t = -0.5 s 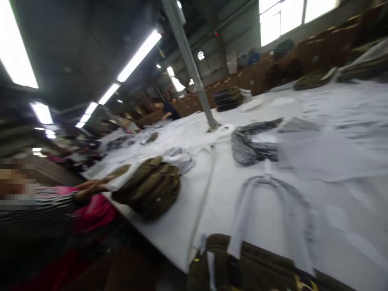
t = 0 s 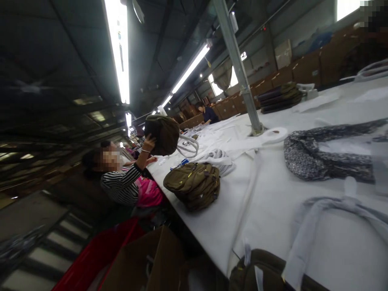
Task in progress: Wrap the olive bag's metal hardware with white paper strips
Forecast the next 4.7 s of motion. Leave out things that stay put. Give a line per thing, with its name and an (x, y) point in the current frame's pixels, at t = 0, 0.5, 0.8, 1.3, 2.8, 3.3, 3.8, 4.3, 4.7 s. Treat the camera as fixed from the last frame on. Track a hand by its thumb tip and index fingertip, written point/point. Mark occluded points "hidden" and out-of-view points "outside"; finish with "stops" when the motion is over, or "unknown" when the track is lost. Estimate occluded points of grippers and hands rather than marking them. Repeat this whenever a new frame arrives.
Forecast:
olive bag with white-wrapped handles: (279, 276) outside outside outside outside outside outside stops

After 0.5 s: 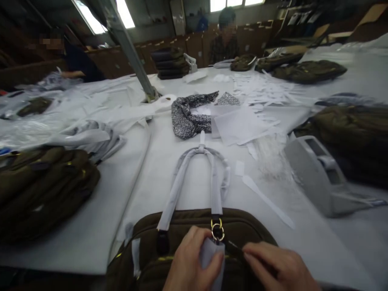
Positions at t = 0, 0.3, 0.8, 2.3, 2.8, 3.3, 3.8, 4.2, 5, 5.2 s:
olive bag with white-wrapped handles: (188, 249) (187, 249) (185, 250) (187, 247) (188, 244) (189, 242) stops
thin clear plastic tag fastener: (236, 247) (229, 244) (227, 245) (220, 243) (217, 235) (220, 238) (223, 242) (220, 247) hidden hidden
left hand: (213, 251)/(215, 240) (213, 249)/(215, 242) (215, 251)/(215, 243) (219, 255)/(215, 243) (211, 229)/(213, 240) (218, 237)/(216, 240) (221, 248)/(217, 242) (218, 247)/(215, 240) (220, 248)/(218, 236) (215, 243)/(216, 235)
right hand: (246, 256)/(242, 258) (241, 250)/(235, 257) (237, 249)/(236, 262) (226, 247)/(221, 260) (224, 245)/(217, 240) (221, 242)/(218, 249) (226, 239)/(225, 249) (229, 252)/(230, 265) (225, 245)/(228, 259) (223, 240)/(223, 252)

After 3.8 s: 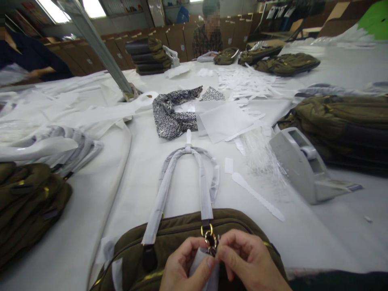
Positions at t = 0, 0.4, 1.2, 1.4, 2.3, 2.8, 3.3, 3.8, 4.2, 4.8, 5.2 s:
thin clear plastic tag fastener: (215, 249) (213, 254) hidden hidden (210, 247) (213, 245) (217, 242) (202, 230) (206, 229) (215, 231) (215, 231)
left hand: (214, 256)/(210, 248) (210, 256)/(208, 247) (212, 257)/(211, 242) (207, 253)/(209, 241) (205, 247)/(198, 253) (188, 230)/(180, 235) (182, 228)/(176, 233) (194, 229)/(190, 235) (203, 225)/(200, 234) (207, 233)/(204, 231) (206, 230)/(206, 229)
right hand: (218, 246)/(218, 257) (223, 258)/(224, 273) (218, 251)/(221, 266) (216, 246)/(216, 259) (223, 241)/(218, 251) (231, 240)/(227, 237) (237, 255)/(231, 256) (215, 235)/(206, 236) (211, 236)/(206, 248) (226, 233)/(221, 242) (229, 234)/(224, 245)

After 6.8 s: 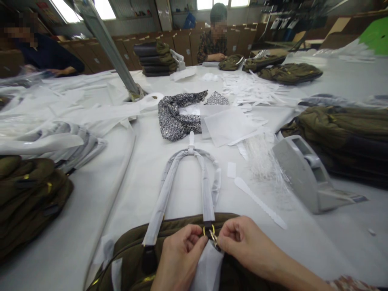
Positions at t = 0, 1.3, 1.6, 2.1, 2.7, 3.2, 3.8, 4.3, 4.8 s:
olive bag with white-wrapped handles: (182, 255) (179, 253) (177, 255) (172, 260) (171, 270) (165, 278) (154, 269) (151, 283) (159, 262)
thin clear plastic tag fastener: (212, 238) hidden hidden hidden hidden hidden hidden hidden (205, 224)
left hand: (207, 235)/(205, 237) (208, 233)/(215, 231) (208, 231)/(211, 232) (211, 242)/(206, 236) (212, 240)/(214, 237) (208, 243)/(217, 239) (195, 233)/(196, 245) (198, 219)/(202, 224) (202, 216)/(204, 221)
right hand: (221, 240)/(224, 250) (221, 237)/(228, 234) (223, 235)/(228, 233) (215, 232)/(222, 243) (219, 254)/(226, 264) (218, 252)/(223, 267) (204, 256)/(206, 243) (205, 213)/(206, 209) (206, 211)/(210, 215)

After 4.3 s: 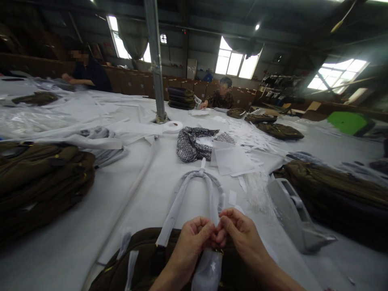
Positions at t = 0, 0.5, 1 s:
olive bag with white-wrapped handles: (179, 264) (181, 254) (180, 254)
right hand: (221, 217)/(218, 218) (220, 218)/(220, 225) (211, 222)/(214, 228)

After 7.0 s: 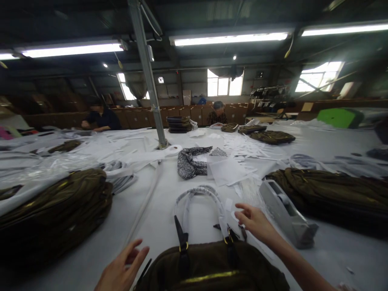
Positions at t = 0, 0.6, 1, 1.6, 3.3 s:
olive bag with white-wrapped handles: (209, 268) (205, 250) (206, 246) (229, 239) hidden
left hand: (145, 248)/(143, 243) (193, 194)/(189, 185) (191, 199)/(190, 197) (192, 196)/(183, 173) unknown
right hand: (236, 211)/(234, 206) (211, 195)/(211, 194) (220, 182)/(219, 181) (217, 190)/(212, 185) (245, 178)/(243, 180)

